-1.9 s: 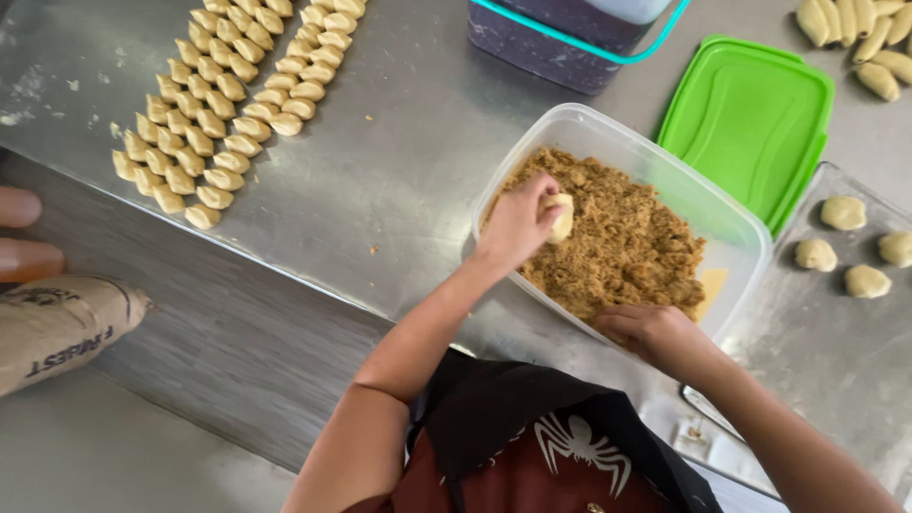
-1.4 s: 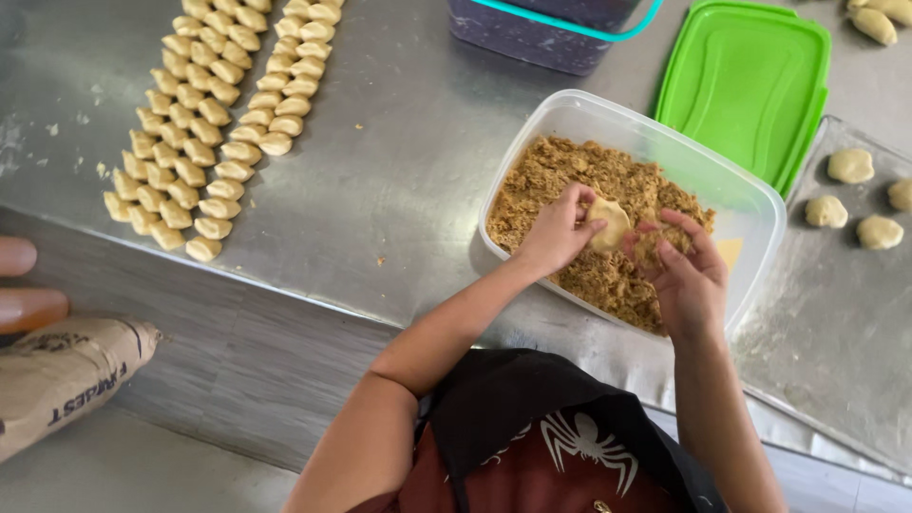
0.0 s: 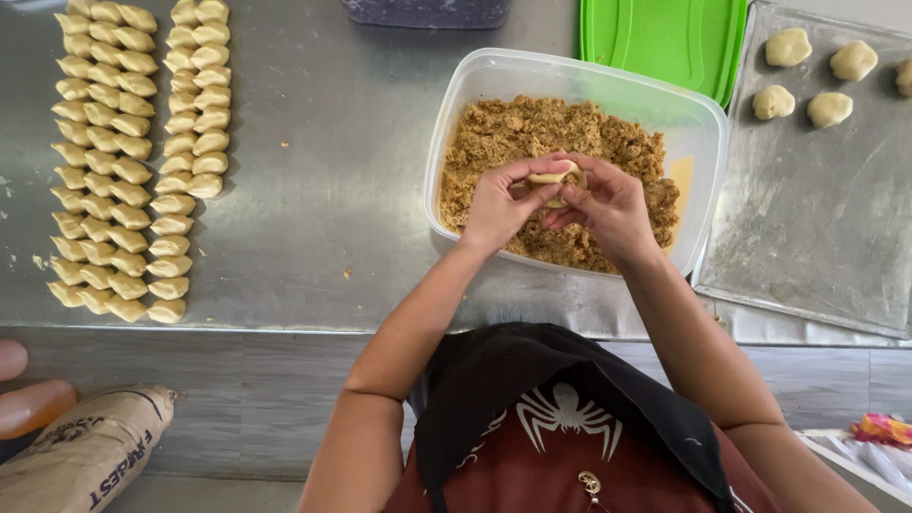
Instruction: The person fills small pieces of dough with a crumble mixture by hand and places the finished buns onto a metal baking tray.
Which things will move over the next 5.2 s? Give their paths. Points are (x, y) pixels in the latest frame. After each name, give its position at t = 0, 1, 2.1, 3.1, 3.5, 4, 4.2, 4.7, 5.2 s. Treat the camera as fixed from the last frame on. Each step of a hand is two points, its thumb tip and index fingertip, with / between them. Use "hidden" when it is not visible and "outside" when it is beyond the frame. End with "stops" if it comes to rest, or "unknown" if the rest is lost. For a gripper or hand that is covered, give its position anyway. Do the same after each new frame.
pale dough piece: (554, 181) (532, 226) (411, 290) (398, 274) (403, 265) (381, 274) (374, 268) (770, 268) outside
pale dough piece: (205, 185) (205, 185) (205, 185) (205, 185) (205, 185) (205, 185) (205, 185) (291, 189) (291, 185)
left hand: (558, 188)/(566, 164) (517, 218)/(520, 193) (429, 259)/(420, 259) (418, 263)/(408, 246) (422, 254)/(412, 249) (366, 260)/(357, 241) (324, 250)/(313, 233) (292, 179)/(251, 172) (265, 180)/(269, 199)
right hand: (566, 186)/(558, 154) (542, 221)/(541, 200) (438, 271)/(420, 262) (427, 259)/(414, 240) (431, 256)/(429, 242) (419, 279)/(401, 246) (403, 253)/(381, 233) (756, 270)/(753, 236) outside

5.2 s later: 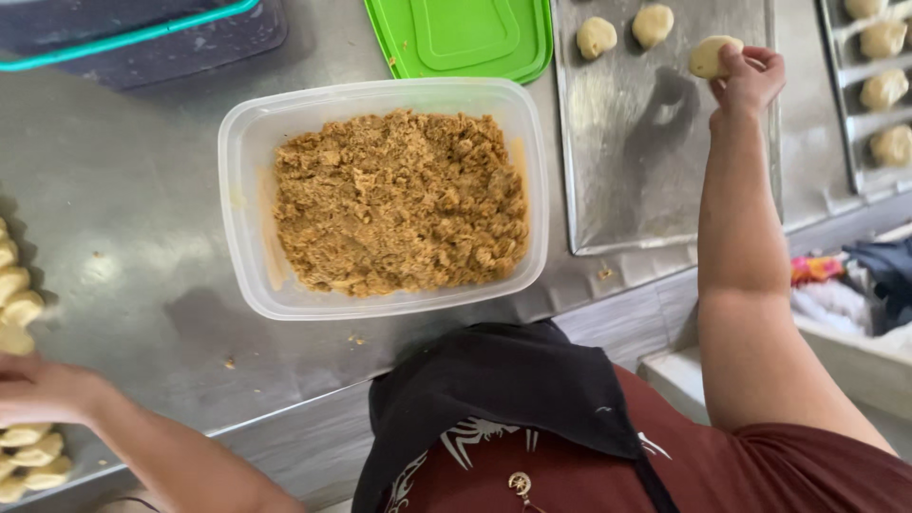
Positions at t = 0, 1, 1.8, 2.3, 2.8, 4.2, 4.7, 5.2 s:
pale dough piece: (712, 57) (458, 242) stops
pale dough piece: (13, 341) outside (40, 443) outside outside (108, 377) (130, 348) (106, 393)
left hand: outside/(1, 361) (283, 339)/(257, 340) (199, 274)/(195, 270) (184, 292)/(178, 285) (181, 288)/(171, 286) (224, 241)/(221, 236) (233, 240)/(231, 221) (220, 241)/(240, 213)
right hand: (729, 37)/(751, 41) (279, 350)/(274, 327) (314, 328)/(256, 265) (321, 316)/(261, 281) (308, 315)/(247, 281) (306, 248)/(286, 239) (305, 282)/(290, 272) (233, 262)/(191, 262)

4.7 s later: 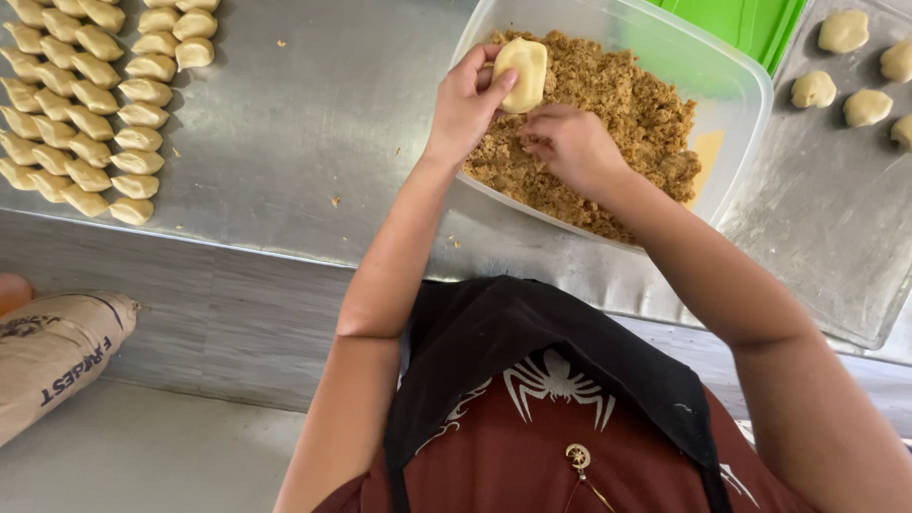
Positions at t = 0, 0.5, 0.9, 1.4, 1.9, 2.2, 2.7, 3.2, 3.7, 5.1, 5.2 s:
pale dough piece: (520, 74) (521, 94) (527, 76) (531, 86) (519, 90) (531, 85) (537, 94) (549, 72) (573, 92) (411, 183) (413, 183)
left hand: (513, 74)/(512, 59) (500, 69)/(519, 58) (509, 58)/(522, 43) (522, 74)/(528, 58) (520, 84)/(519, 63) (523, 79)/(525, 49) (535, 95)/(540, 55) (531, 80)/(557, 59) (562, 118)/(576, 57) (405, 188)/(399, 183) (406, 189)/(398, 186)
right hand: (534, 151)/(526, 135) (530, 85)/(510, 60) (591, 51)/(566, 3) (552, 103)/(558, 63) (677, 5)/outside (582, 55)/(589, 34) (545, 90)/(545, 63) (557, 71)/(556, 60) (585, 118)/(592, 67) (414, 195)/(412, 188) (413, 194)/(413, 188)

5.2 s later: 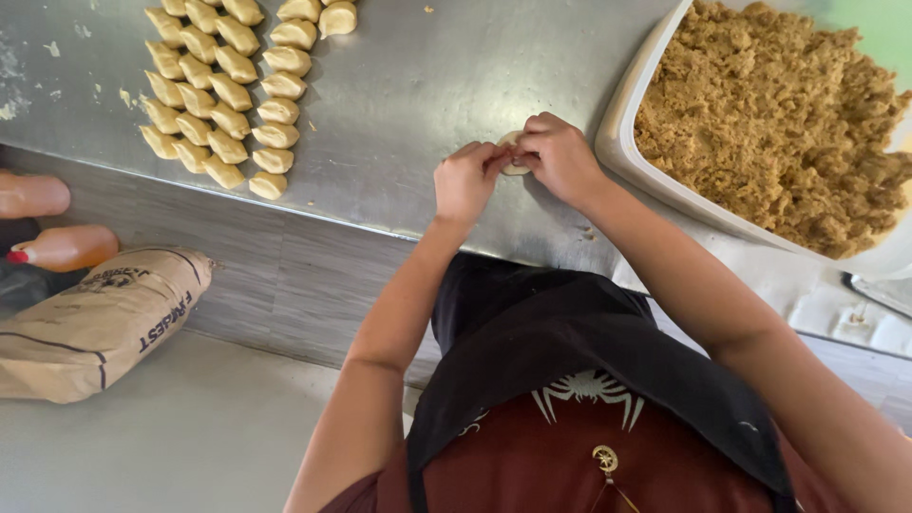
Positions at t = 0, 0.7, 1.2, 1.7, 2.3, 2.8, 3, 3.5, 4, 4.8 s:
pale dough piece: (514, 152) (529, 168) outside outside outside stops
pale dough piece: (338, 19) (358, 32) (556, 99) outside (756, 186) (594, 1) outside outside outside (638, 7)
left hand: (507, 157)/(500, 154) (365, 54)/(343, 16) (500, 106)/(493, 92) (786, 199)/(796, 176) (677, 177)/(664, 162) outside (594, 1)/outside outside outside (626, 32)/(609, 23)
right hand: (515, 164)/(517, 157) (533, 189)/(520, 160) outside outside (707, 186)/(712, 181) (571, 130)/(552, 91) (570, 160)/(556, 97) (539, 128)/(539, 69) (529, 112)/(531, 72) (527, 135)/(539, 98)

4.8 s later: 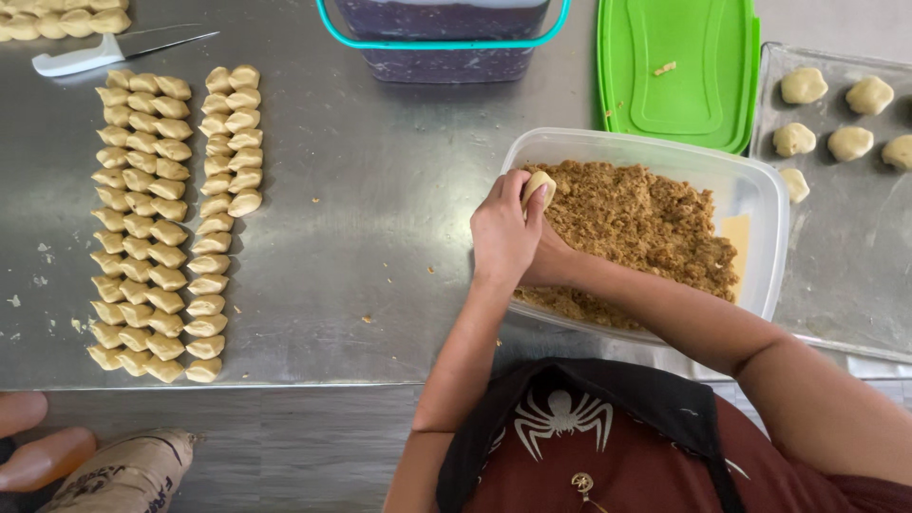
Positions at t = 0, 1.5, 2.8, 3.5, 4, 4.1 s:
pale dough piece: (537, 190) (568, 196) (568, 191) (574, 172) (525, 222) (511, 229)
left hand: (542, 187)/(528, 183) (573, 187)/(570, 168) (572, 198)/(574, 163) (566, 191)/(573, 189) (527, 241)/(519, 198) (511, 248)/(506, 214)
right hand: (494, 265)/(495, 235) (578, 192)/(576, 174) (584, 185)/(565, 171) (571, 174)/(577, 180) (539, 226)/(535, 200) (521, 235)/(521, 216)

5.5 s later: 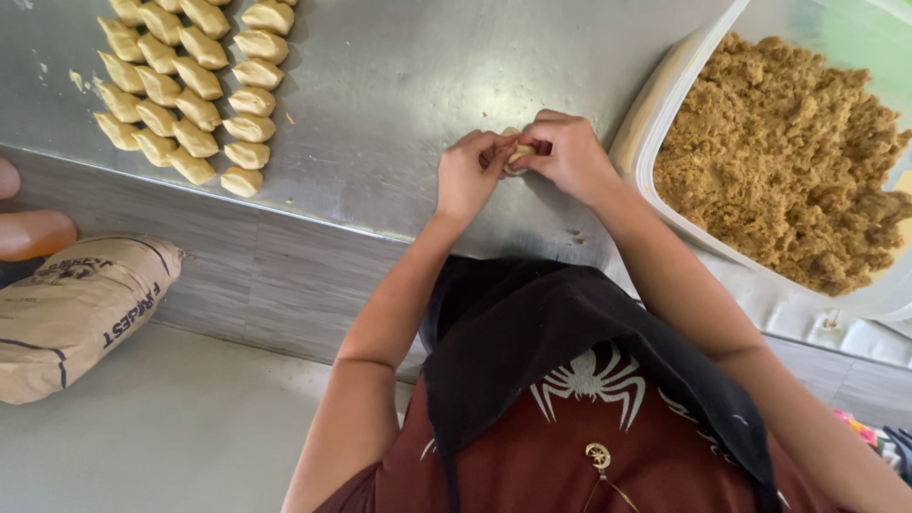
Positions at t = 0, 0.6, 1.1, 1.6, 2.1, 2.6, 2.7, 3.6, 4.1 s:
pale dough piece: (517, 152) (521, 143) (526, 140) (537, 141) (525, 133) (576, 184) (610, 191) (906, 169) outside
left hand: (510, 150)/(510, 142) (517, 161)/(511, 132) (521, 148)/(517, 138) (534, 139)/(528, 128) (497, 131)/(503, 109) (488, 118)/(506, 121) (501, 123)/(517, 125) (782, 172)/(795, 168) (747, 168)/(761, 162)
right hand: (515, 166)/(521, 148) (531, 167)/(529, 122) (532, 151)/(527, 139) (541, 138)/(547, 139) (524, 176)/(528, 131) (582, 201)/(585, 154) (620, 204)/(623, 157) outside (873, 168)/outside

